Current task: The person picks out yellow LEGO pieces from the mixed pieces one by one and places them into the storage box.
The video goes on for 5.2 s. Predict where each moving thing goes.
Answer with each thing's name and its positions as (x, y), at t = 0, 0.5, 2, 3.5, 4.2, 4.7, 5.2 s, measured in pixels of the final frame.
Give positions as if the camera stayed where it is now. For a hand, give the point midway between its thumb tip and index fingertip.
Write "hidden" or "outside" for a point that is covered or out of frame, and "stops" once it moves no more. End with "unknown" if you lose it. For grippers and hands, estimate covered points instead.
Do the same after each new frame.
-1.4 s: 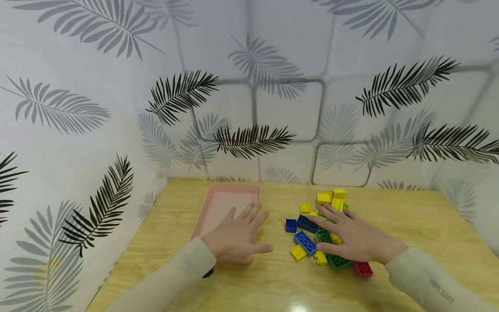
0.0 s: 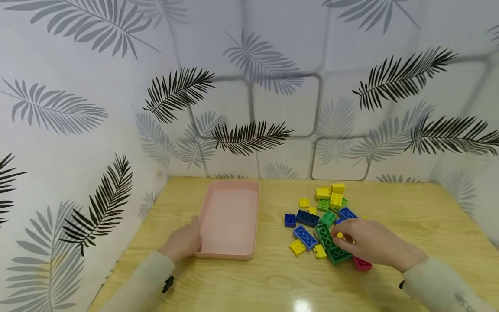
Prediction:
pink plastic tray: (229, 219) (238, 220) (254, 221) stops
yellow square brick: (297, 247) (297, 247) (293, 248) (264, 219) (265, 224) stops
left hand: (203, 224) (210, 221) (225, 224) stops
right hand: (328, 234) (335, 235) (289, 242) (262, 216) (269, 216) (293, 233) (309, 251)

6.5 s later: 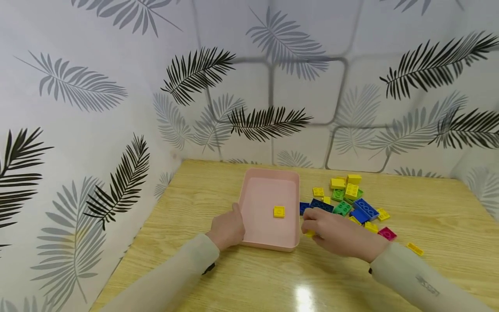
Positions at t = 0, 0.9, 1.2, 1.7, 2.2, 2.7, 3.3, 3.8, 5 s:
small yellow notched brick: (310, 233) (274, 228) stops
yellow four-stud brick: (371, 227) (371, 227) (371, 227) (371, 227) hidden hidden (373, 229) (372, 228) (328, 211)
right hand: (305, 231) (270, 227) (272, 229) (287, 225) (320, 222) (347, 229) (362, 229) (358, 226) (322, 209)

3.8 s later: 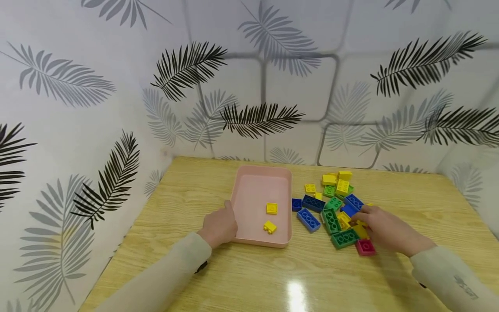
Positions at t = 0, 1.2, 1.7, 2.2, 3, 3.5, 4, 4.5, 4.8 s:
yellow four-stud brick: (363, 223) (320, 207) (290, 203) (263, 208) (250, 220) stops
right hand: (349, 221) (314, 205) (285, 203) (261, 208) (253, 213) (270, 215) (302, 216) (337, 221) (351, 225)

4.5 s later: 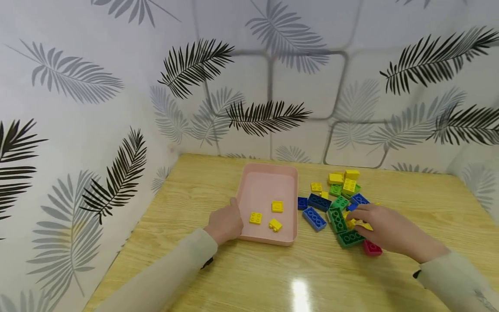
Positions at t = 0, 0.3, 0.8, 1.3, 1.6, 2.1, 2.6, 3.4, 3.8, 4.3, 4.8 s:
yellow curved brick: (364, 226) (364, 226) (367, 230) (367, 231) (367, 227) (340, 215) (303, 209) (266, 202) (263, 208) stops
right hand: (343, 221) (357, 224) (358, 224) (354, 228) (355, 225) (333, 212) (299, 205) (266, 199) (263, 202) (283, 200) (314, 204)

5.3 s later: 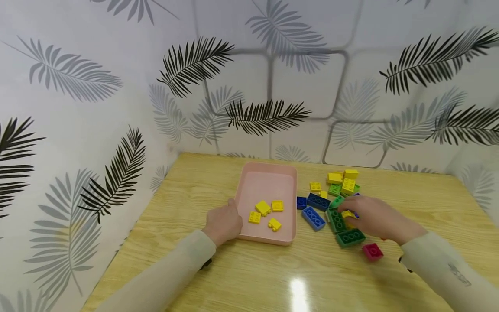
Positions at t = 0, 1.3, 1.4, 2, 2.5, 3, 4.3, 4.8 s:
yellow sloped brick: (348, 215) (343, 216) (339, 214) (293, 218) (278, 230) (276, 234) stops
right hand: (334, 213) (332, 206) (328, 204) (288, 210) (272, 224) (271, 229) (349, 225) (377, 232)

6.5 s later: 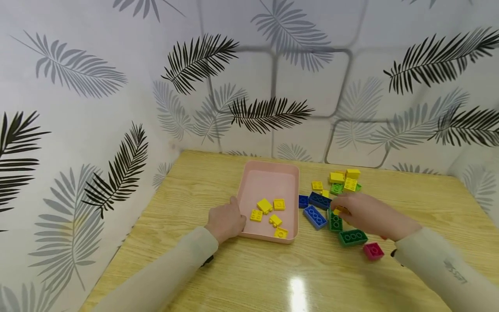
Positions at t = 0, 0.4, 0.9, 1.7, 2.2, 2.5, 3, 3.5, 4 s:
narrow yellow brick: (337, 211) (308, 206) (285, 211) (288, 217) stops
right hand: (329, 209) (301, 204) (281, 210) (288, 209) (318, 204) (334, 208) (341, 215) stops

